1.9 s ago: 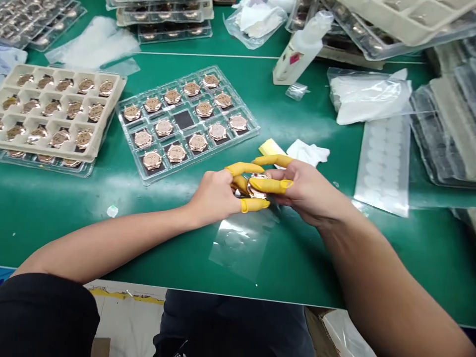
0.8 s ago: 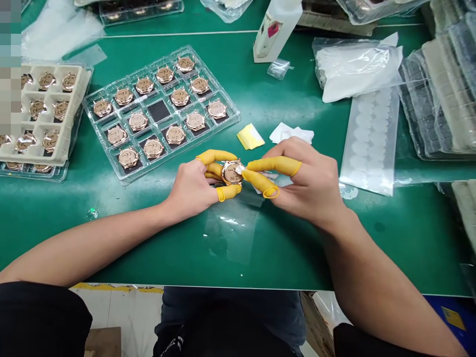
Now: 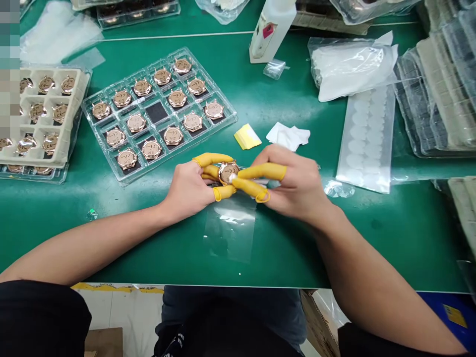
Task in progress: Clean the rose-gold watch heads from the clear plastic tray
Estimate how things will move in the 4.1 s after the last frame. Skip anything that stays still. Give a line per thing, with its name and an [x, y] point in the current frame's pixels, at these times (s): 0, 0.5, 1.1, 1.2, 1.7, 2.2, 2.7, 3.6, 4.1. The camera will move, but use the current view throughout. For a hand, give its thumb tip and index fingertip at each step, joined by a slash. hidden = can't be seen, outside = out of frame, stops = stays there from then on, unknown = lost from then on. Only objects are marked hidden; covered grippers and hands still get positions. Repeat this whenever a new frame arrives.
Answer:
small white wiping cloth: [234, 178] [258, 154] stops
yellow and white pad: [248, 137] [248, 137] [248, 137] [248, 137] [248, 137] [248, 137] [248, 137] [245, 130] [288, 162]
clear film sheet with round stickers: [231, 222] [235, 212] [245, 201] [246, 202] [238, 218] [235, 228] [234, 230] [237, 223] [237, 224]
right hand: [232, 178]/[232, 174] [256, 152]/[257, 142] [256, 174]/[257, 164] [255, 175]/[259, 167] [257, 171]/[259, 170] [235, 174]/[239, 172] [231, 172]/[236, 170] [255, 145]/[258, 141] [258, 180]/[285, 175]

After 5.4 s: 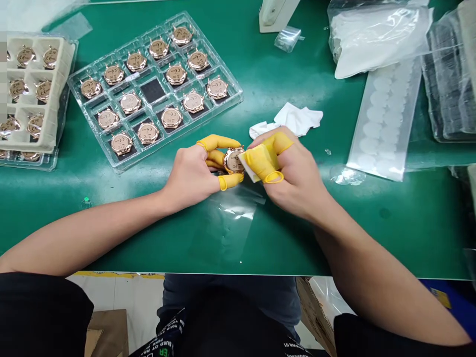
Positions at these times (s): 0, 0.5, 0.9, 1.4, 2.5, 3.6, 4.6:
rose-gold watch head: [234, 161] [234, 159] [235, 159] [239, 164] [151, 89] stops
rose-gold watch head: [176, 74] [176, 74] [176, 74] [176, 74] [181, 80] [236, 164] [229, 162]
small white wiping cloth: [262, 130] [262, 130] [262, 130] [262, 130] [262, 130] [262, 130] [226, 158]
yellow and white pad: [254, 163] [263, 145] [242, 173] [264, 123] [251, 130] [275, 121] [277, 102]
clear film sheet with round stickers: [232, 220] [233, 216] [232, 218] [233, 213] [218, 215] [238, 208] [235, 208]
left hand: [243, 181]/[241, 150] [242, 181]/[241, 149] [244, 181]/[240, 148] [240, 183]/[243, 152] [244, 185]/[244, 159] [242, 185]/[241, 154] [239, 181]/[237, 148]
right hand: [242, 165]/[253, 164] [246, 156]/[250, 156] [246, 169]/[236, 177] [250, 150]/[255, 121] [169, 92]/[175, 77] [267, 110]/[281, 112] [236, 158]/[234, 159]

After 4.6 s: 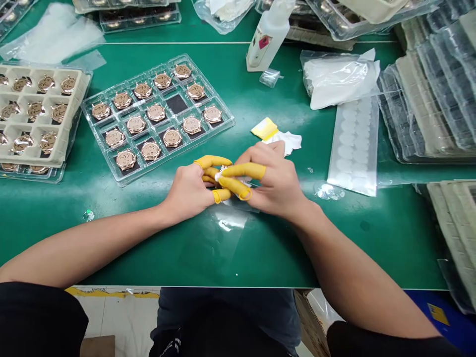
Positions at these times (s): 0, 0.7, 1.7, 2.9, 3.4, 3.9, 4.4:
small white wiping cloth: [222, 175] [252, 153] [251, 148] stops
clear film sheet with round stickers: [231, 220] [235, 218] [235, 211] [230, 229] [229, 229] [229, 228] [233, 219]
right hand: [231, 174]/[229, 175] [244, 157]/[245, 147] [258, 146]/[264, 151] [226, 172]/[237, 173] [226, 173]/[236, 172] [226, 172]/[236, 171] [257, 132]/[270, 129]

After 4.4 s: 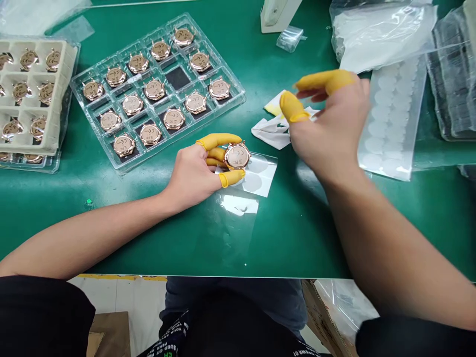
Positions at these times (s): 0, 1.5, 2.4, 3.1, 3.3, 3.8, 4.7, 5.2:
rose-gold watch head: [237, 156] [235, 158] [237, 161] [174, 78] stops
rose-gold watch head: [200, 61] [200, 61] [200, 61] [202, 69] [202, 70] [224, 32] [228, 156] [224, 159]
small white wiping cloth: [271, 132] [271, 132] [271, 132] [271, 132] [271, 132] [271, 132] [267, 125] [230, 156]
yellow and white pad: [276, 104] [247, 154] [245, 120] stops
clear film sheet with round stickers: [241, 208] [236, 214] [233, 220] [227, 212] [228, 207] [233, 207] [233, 209] [233, 217]
left hand: [242, 178]/[241, 143] [240, 179]/[240, 146] [244, 181]/[242, 143] [244, 177]/[243, 157] [240, 178]/[242, 161] [240, 179]/[241, 153] [244, 180]/[232, 143] [244, 182]/[236, 146]
right hand: [271, 107]/[286, 102] [247, 151]/[239, 156] [236, 162]/[243, 140] [195, 68]/[198, 56] [195, 69]/[201, 59] [199, 43]/[215, 16] [262, 130]/[262, 115] [248, 154]/[238, 157]

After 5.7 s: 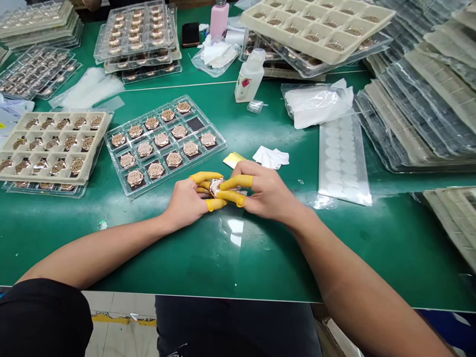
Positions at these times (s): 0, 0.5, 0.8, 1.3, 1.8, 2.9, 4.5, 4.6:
small white wiping cloth: [219, 185] [224, 186] [219, 190] [224, 185] [243, 159] [240, 157] [245, 160] [252, 157]
clear film sheet with round stickers: [225, 236] [225, 232] [225, 234] [225, 235] [227, 226] [227, 233] [224, 236] [224, 235]
right hand: [222, 188]/[223, 188] [219, 189]/[221, 188] [219, 190]/[220, 190] [221, 188]/[222, 189] [235, 164]/[236, 157] [229, 178]/[234, 178] [248, 163]/[251, 156] [255, 156]/[256, 155]

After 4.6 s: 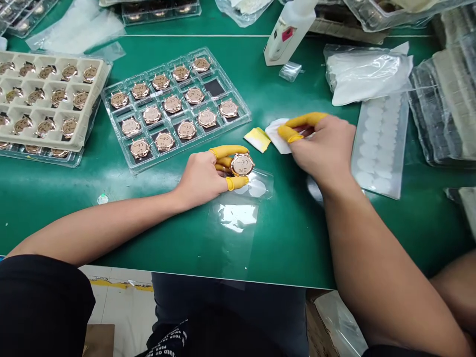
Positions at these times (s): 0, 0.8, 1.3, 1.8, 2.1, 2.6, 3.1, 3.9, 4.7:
small white wiping cloth: [278, 134] [304, 129] stops
yellow and white pad: [257, 140] [262, 163] [252, 166] [262, 157] [255, 161] [247, 166] [255, 162] [258, 166] [253, 160]
left hand: [248, 185]/[248, 154] [248, 182]/[245, 155] [245, 185]/[247, 157] [252, 184]/[245, 153] [247, 183]/[245, 153] [245, 183]/[244, 154] [243, 183]/[244, 155] [241, 178]/[241, 163] [245, 186]/[246, 155]
right hand: [280, 133]/[280, 133] [257, 165]/[266, 165] [246, 175]/[246, 166] [254, 164]/[258, 165] [268, 153]/[254, 154] [262, 162]/[240, 168] [271, 158]/[254, 160] [263, 160]/[255, 166] [250, 164]/[249, 163]

